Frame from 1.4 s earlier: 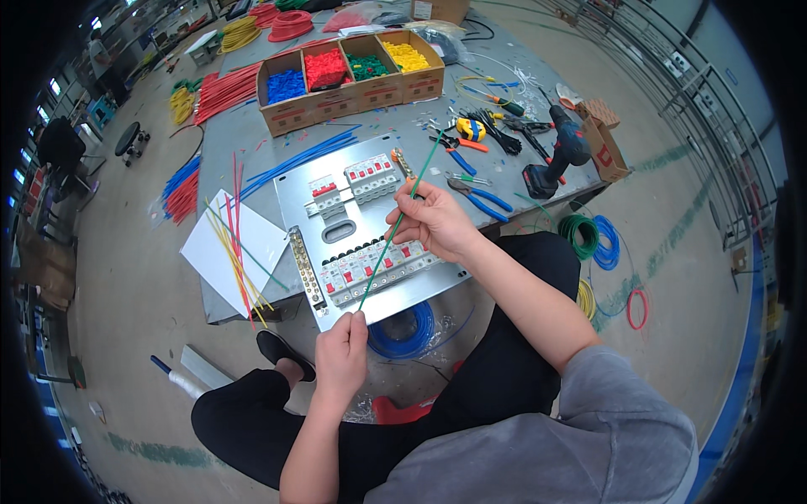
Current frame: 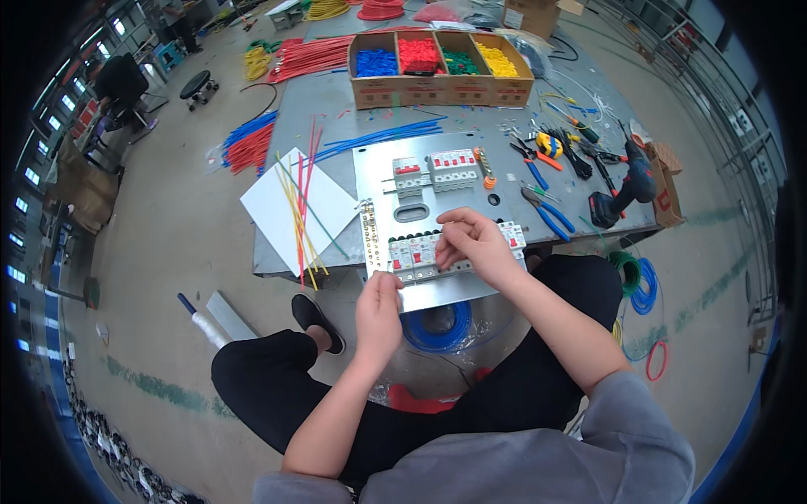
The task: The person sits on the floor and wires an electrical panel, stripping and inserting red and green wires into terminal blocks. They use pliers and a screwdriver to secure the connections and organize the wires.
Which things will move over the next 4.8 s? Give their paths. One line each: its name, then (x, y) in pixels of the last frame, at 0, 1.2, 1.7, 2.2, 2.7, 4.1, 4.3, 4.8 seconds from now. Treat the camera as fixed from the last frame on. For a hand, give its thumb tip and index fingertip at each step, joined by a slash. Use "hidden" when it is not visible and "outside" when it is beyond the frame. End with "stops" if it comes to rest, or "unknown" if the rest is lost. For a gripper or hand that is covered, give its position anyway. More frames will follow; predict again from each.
left hand: (387, 275)/(398, 289) (391, 250)/(387, 261) (386, 250)/(382, 264) (381, 251)/(378, 264) (379, 256)/(376, 265) (379, 263)/(372, 283) (377, 264)/(372, 283) (370, 269)/(365, 286)

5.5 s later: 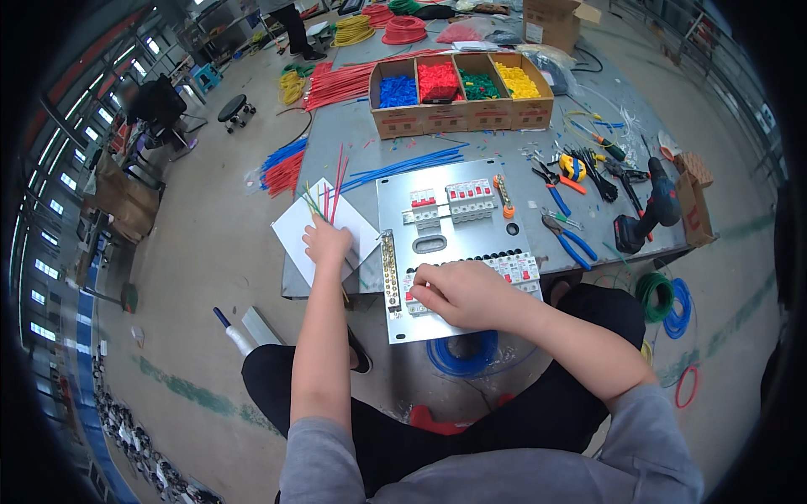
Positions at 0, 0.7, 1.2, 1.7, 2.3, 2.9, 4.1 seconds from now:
bundle of red, yellow and green wires: (327, 229) (314, 239) (313, 240) (280, 197) (292, 198) (283, 212) (282, 210)
left hand: (342, 230)/(313, 220) (317, 236)/(313, 236) (315, 224)/(321, 232) (280, 177)/(290, 190) (305, 190)/(310, 190) (289, 200)/(301, 210) (293, 197)/(306, 206)
right hand: (416, 293)/(427, 289) (424, 299)/(435, 293) (421, 299)/(433, 296) (416, 303)/(428, 299) (418, 308)/(429, 303) (418, 312)/(430, 305) (419, 315)/(434, 308)

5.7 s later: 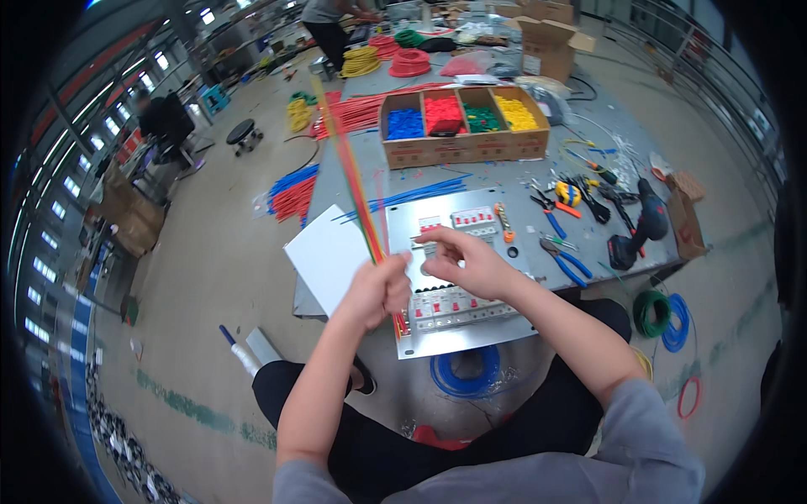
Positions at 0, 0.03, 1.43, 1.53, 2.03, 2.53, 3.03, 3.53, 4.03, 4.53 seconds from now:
bundle of red, yellow and green wires: (368, 229) (384, 235) (427, 262) (428, 267) (438, 269) (427, 271) (432, 260) (394, 238) (331, 184) (353, 207)
left hand: (395, 254)/(376, 280) (417, 270)/(394, 294) (428, 307)/(444, 311) (434, 314)/(447, 315) (442, 308)/(450, 312) (436, 300)/(451, 308) (410, 299)/(428, 318) (350, 300)/(359, 308) (378, 318)/(387, 324) (395, 308)/(407, 316)
right hand: (423, 271)/(418, 254) (423, 262)/(416, 243) (415, 253)/(417, 268) (415, 256)/(417, 270) (431, 254)/(418, 261) (415, 256)/(413, 262) (417, 226)/(438, 255) (370, 231)/(396, 262) (346, 198)/(362, 196) (373, 213)/(375, 200)

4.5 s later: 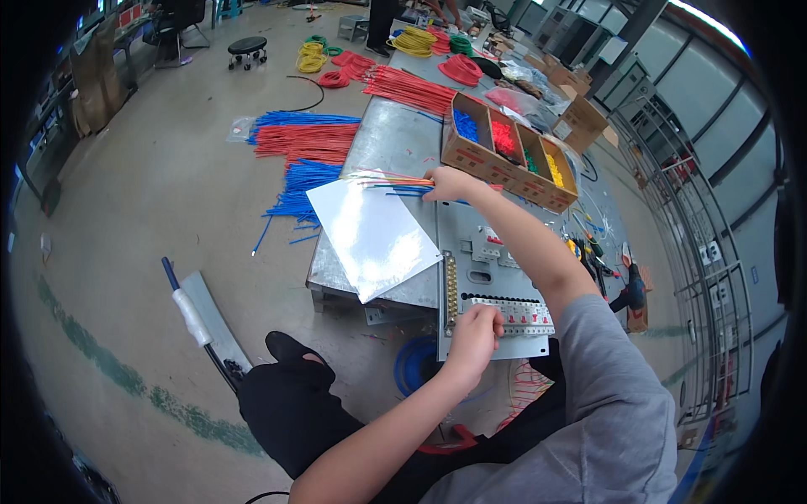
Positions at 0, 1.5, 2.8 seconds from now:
bundle of red, yellow and green wires: (406, 181) (436, 176) (436, 176)
white glossy sheet: (372, 234) (366, 229) (383, 329)
left hand: (490, 309)/(500, 320) (503, 412)/(501, 400) (492, 416)/(485, 401)
right hand: (429, 198)/(429, 185) (408, 246)/(414, 246) (491, 379)/(484, 376)

